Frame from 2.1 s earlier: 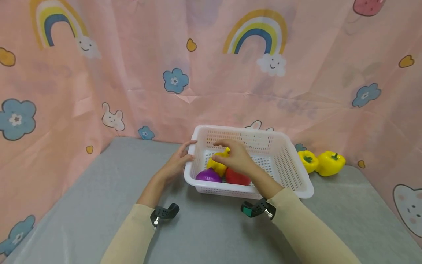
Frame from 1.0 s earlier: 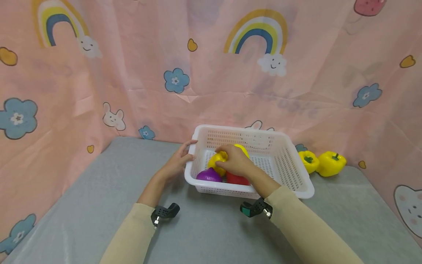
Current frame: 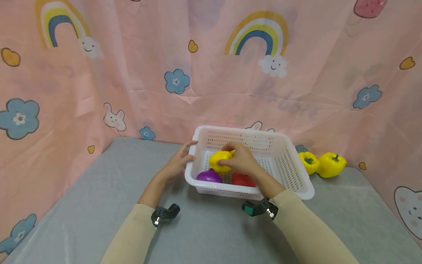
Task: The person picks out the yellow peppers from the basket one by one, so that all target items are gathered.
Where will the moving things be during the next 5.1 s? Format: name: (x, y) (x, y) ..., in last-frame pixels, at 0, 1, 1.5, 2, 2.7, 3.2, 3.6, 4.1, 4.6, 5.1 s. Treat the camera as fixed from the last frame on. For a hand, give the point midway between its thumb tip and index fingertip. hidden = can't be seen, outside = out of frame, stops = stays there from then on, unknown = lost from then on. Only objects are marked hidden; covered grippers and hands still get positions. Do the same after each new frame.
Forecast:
yellow bell pepper: (221, 161) (219, 160) (219, 161) (217, 157) (222, 152) (243, 153) (264, 151) (297, 150) (323, 155) (336, 160)
right hand: (225, 155) (220, 154) (221, 156) (219, 151) (225, 148) (246, 148) (268, 148) (301, 146) (327, 150) (342, 156)

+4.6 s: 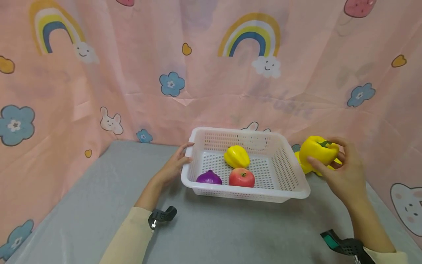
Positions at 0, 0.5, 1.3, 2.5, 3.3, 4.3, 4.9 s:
yellow bell pepper: (318, 153) (332, 158) (331, 166) (320, 176) (318, 178) (317, 178) (316, 181)
right hand: (322, 149) (336, 155) (331, 163) (318, 172) (317, 175) (317, 172) (327, 161)

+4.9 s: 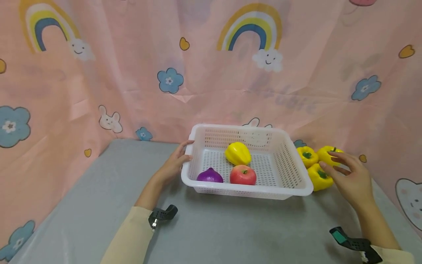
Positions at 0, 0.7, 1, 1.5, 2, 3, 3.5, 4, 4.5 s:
right hand: (330, 157) (306, 139) (286, 136) (253, 141) (240, 141) (236, 147) stops

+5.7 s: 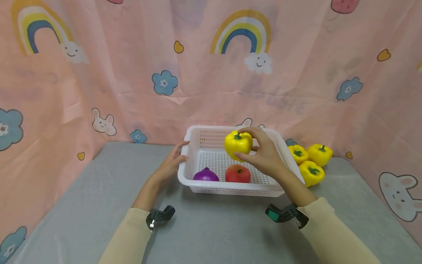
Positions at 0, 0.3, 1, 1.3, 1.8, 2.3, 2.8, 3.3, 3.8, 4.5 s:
yellow bell pepper: (238, 145) (252, 143) (306, 143) (328, 146) (346, 152) (350, 157) (348, 166) (342, 172) (340, 174) (337, 175)
right hand: (243, 143) (257, 139) (312, 139) (335, 144) (353, 149) (358, 152) (355, 161) (350, 167) (347, 169) (342, 171)

